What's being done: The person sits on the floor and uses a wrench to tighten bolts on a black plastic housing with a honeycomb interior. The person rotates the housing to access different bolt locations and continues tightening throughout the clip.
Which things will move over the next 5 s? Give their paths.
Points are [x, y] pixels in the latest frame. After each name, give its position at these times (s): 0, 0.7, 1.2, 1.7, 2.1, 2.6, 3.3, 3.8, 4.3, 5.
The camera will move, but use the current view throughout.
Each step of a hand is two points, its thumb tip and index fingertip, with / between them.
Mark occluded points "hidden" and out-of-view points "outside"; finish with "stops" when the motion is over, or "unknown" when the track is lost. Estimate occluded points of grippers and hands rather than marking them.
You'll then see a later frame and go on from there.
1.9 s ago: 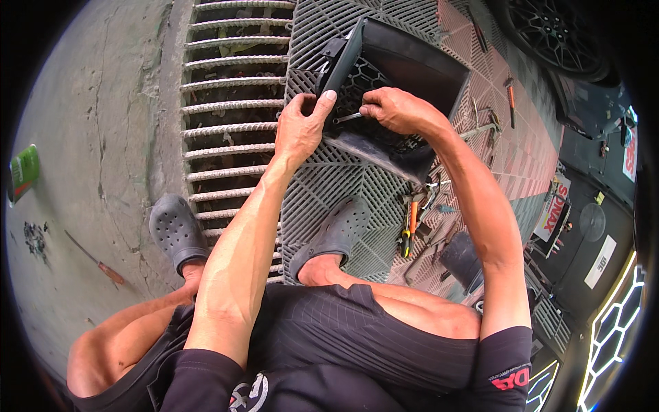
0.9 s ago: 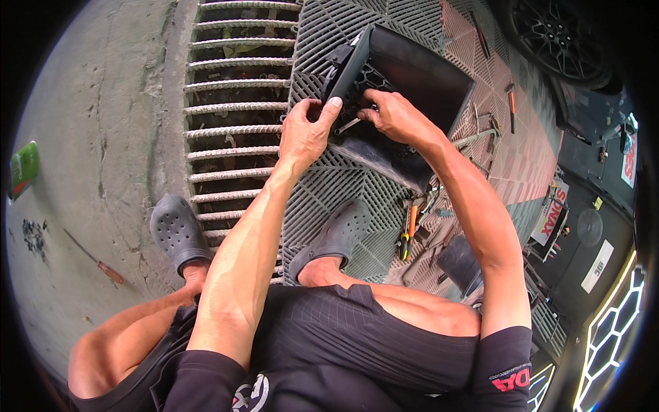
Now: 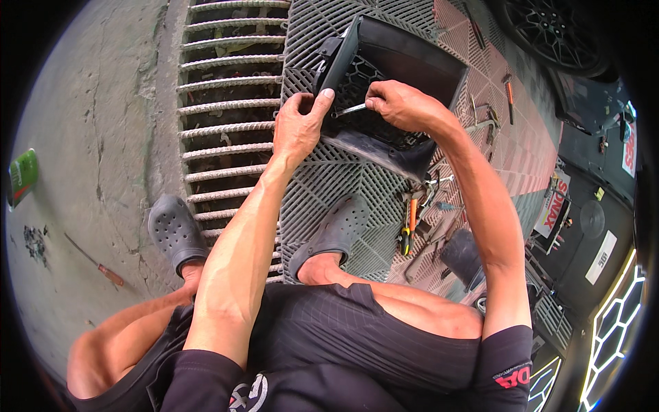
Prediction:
small silver wrench: [355, 108] [352, 116] [353, 125] [354, 112] [352, 111] [351, 114] [353, 121] [352, 123] [382, 92] [377, 112]
right hand: [367, 103]/[373, 103] [362, 108]/[371, 106] [365, 122]/[378, 129] [367, 103]/[370, 107] [361, 101]/[366, 100] [359, 103]/[367, 106] [367, 118]/[380, 125] [365, 118]/[372, 127] [404, 94]/[399, 92] [396, 115]/[387, 111]

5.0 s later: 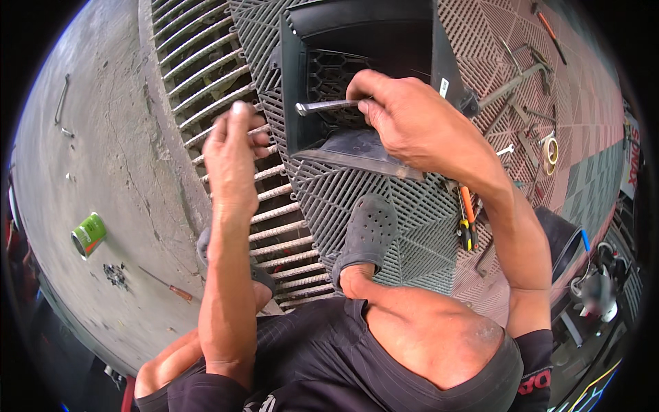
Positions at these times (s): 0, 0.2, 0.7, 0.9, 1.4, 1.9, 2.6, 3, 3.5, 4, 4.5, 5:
black plastic housing with honeycomb mesh: [371, 80] [371, 80] [356, 71] [364, 72] [376, 72] [372, 72] [377, 70] [376, 70] [375, 72] [373, 71] [376, 72] [379, 74]
small silver wrench: [335, 105] [324, 109] [340, 116] [345, 118] [343, 117] [348, 130] [341, 120] [348, 121] [342, 116] [342, 116] [342, 119] [350, 125]
left hand: [248, 99]/[266, 104] [275, 133]/[309, 145] [312, 144]/[333, 140] [323, 148]/[335, 133] [335, 146]/[337, 128] [329, 144]/[341, 153] [329, 143]/[337, 128] [330, 144]/[336, 129] [330, 144]/[344, 143] [327, 144]/[338, 133] [331, 144]/[336, 128] [339, 150]/[339, 134]
right hand: [358, 100]/[351, 98] [350, 108]/[333, 100] [347, 110]/[359, 110] [348, 110]/[363, 110] [346, 106]/[354, 100] [353, 128]/[370, 133] [342, 113]/[358, 110] [349, 114]/[366, 108] [345, 113]/[371, 118] [341, 111]/[361, 103] [342, 110]/[358, 89] [353, 119]/[370, 104]

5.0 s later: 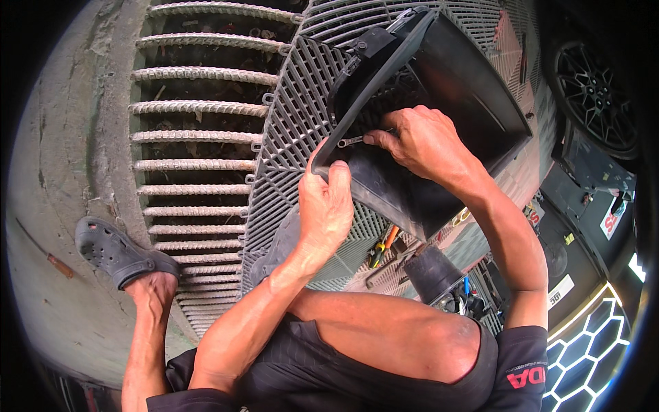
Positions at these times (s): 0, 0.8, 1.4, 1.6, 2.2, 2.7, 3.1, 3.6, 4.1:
small silver wrench: [359, 139] [357, 147] [351, 153] [355, 153] [359, 137] [358, 138] [357, 148] [365, 139] [365, 132]
right hand: [371, 139]/[390, 132] [366, 151]/[385, 156] [357, 162]/[369, 180] [367, 160]/[381, 176] [370, 139]/[390, 133] [370, 136]/[387, 125] [369, 152]/[380, 160] [377, 144]/[397, 162] [373, 132]/[398, 132]

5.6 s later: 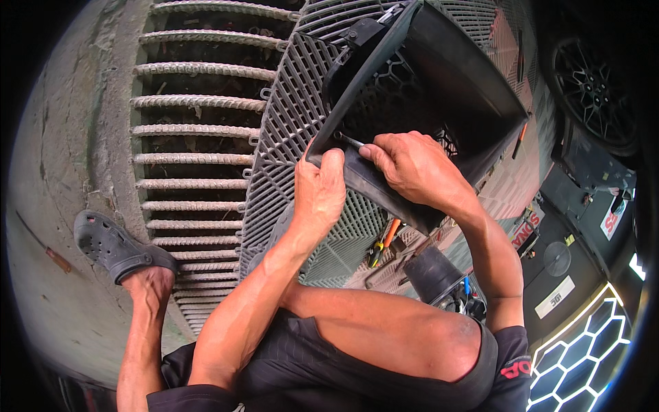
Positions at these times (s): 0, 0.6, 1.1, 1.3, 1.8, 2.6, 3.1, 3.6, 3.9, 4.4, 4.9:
small silver wrench: [356, 143] [358, 129] [351, 127] [350, 128] [355, 138] [358, 137] [352, 128] [352, 129] [354, 134] [351, 143] [363, 135]
left hand: [335, 153]/[344, 150] [336, 151]/[346, 140] [336, 153]/[346, 139] [337, 154]/[346, 137] [334, 155]/[342, 137] [333, 149]/[343, 139] [334, 154]/[341, 136] [333, 153]/[340, 138] stops
right hand: [366, 149]/[384, 157] [370, 127]/[377, 121] [366, 119]/[383, 106] [364, 120]/[380, 109] [369, 141]/[383, 147] [371, 137]/[383, 141] [364, 120]/[386, 107] [363, 123]/[385, 114] [370, 131]/[390, 133] [366, 150]/[377, 164] [376, 140]/[390, 151]

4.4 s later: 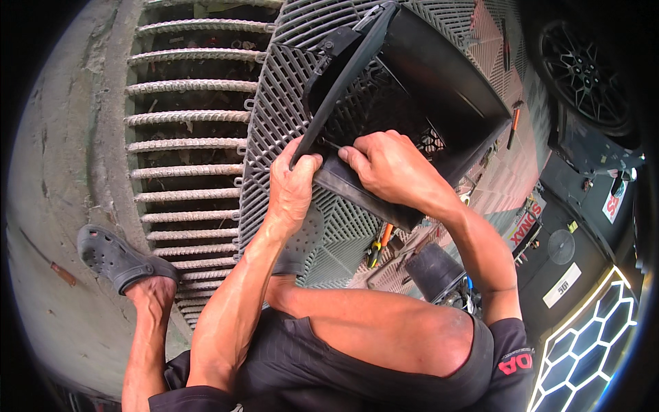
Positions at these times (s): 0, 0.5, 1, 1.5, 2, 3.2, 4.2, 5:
small silver wrench: [335, 145] [345, 136] [336, 129] [336, 131] [330, 146] [333, 131] [332, 142] [339, 132]
right hand: [349, 150]/[363, 163] [357, 140]/[373, 149] [348, 125]/[368, 111] [348, 125]/[369, 120] [346, 148]/[362, 159] [346, 124]/[365, 113] [346, 149]/[363, 155] [348, 131]/[363, 128]

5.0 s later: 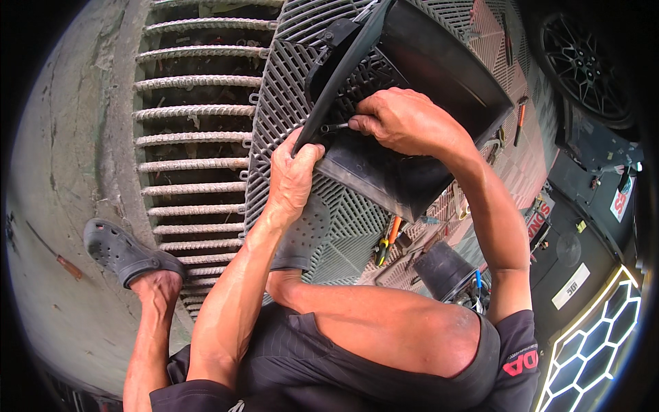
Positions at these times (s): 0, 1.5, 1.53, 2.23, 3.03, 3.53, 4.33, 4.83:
right hand: [352, 124]/[366, 121] [357, 131]/[376, 131] [358, 134]/[376, 135] [366, 128]/[379, 129] [350, 112]/[365, 102] [357, 124]/[376, 124] [362, 128]/[373, 129] [353, 146]/[367, 153]

